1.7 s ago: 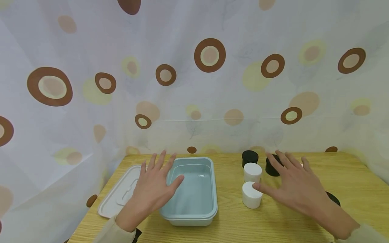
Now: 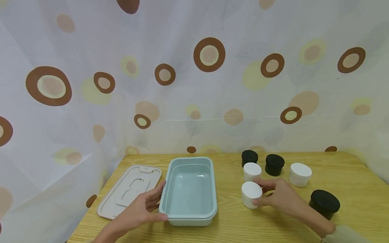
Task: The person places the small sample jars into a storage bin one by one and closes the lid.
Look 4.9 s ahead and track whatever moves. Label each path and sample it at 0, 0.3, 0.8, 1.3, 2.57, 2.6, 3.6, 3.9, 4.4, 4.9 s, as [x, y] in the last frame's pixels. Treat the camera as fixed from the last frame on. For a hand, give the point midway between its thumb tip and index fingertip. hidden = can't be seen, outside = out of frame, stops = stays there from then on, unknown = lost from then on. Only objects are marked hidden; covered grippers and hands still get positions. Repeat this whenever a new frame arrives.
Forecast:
small white jar: [251, 194] [252, 196] [253, 197] [249, 189] [189, 165] [188, 166] [184, 176] stops
right hand: [254, 187] [256, 188] [256, 189] [252, 181] [193, 161] [192, 162] [187, 171] [187, 173] [200, 164] [274, 169]

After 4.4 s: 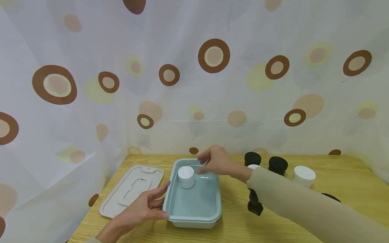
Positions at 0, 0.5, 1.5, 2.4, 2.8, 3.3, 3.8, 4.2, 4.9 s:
small black jar: [331, 198] [331, 198] [327, 210] [324, 208] [304, 196] [265, 180] [226, 177] [205, 178] [186, 182]
right hand: [203, 165] [278, 172] [325, 198] [323, 197] [306, 186] [268, 171] [230, 171] [210, 172] [191, 176]

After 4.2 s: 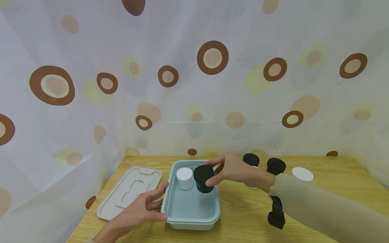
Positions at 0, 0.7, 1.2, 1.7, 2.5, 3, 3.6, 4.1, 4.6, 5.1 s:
small black jar: [204, 179] [185, 183] [182, 188] [181, 190] stops
small white jar: [302, 175] [302, 175] [302, 175] [302, 175] [302, 175] [302, 175] [302, 175] [302, 178] [303, 183] [302, 187]
right hand: [209, 173] [190, 177] [186, 183] [186, 186] [189, 187] [211, 175] [287, 171] [304, 172] [302, 177] [303, 180]

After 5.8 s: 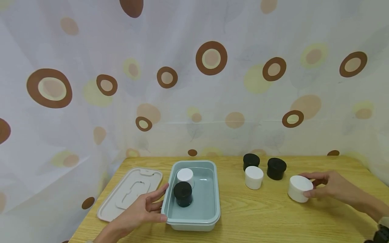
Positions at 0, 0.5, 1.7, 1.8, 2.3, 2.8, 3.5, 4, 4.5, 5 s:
small white jar: [300, 188] [281, 185] [201, 194] [196, 196] [186, 201] [182, 205] [181, 207] stops
right hand: [302, 181] [284, 177] [205, 187] [201, 189] [190, 195] [185, 200] [184, 203] [186, 205] [192, 199] [248, 175]

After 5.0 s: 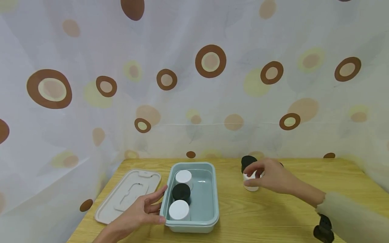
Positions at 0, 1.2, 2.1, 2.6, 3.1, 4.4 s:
small black jar: hidden [273, 174] [283, 190] [283, 191] [276, 186] [207, 168]
right hand: [246, 177] [274, 169] [286, 182] [287, 183] [280, 178] [212, 162]

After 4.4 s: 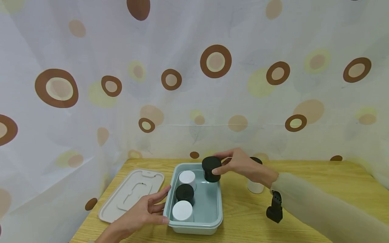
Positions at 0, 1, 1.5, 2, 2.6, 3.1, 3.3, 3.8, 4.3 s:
small black jar: [211, 169] [204, 173] [204, 176] [204, 178] [205, 180] stops
right hand: [216, 163] [207, 169] [207, 171] [208, 173] [208, 175] [213, 168] [231, 163] [266, 176] [258, 177]

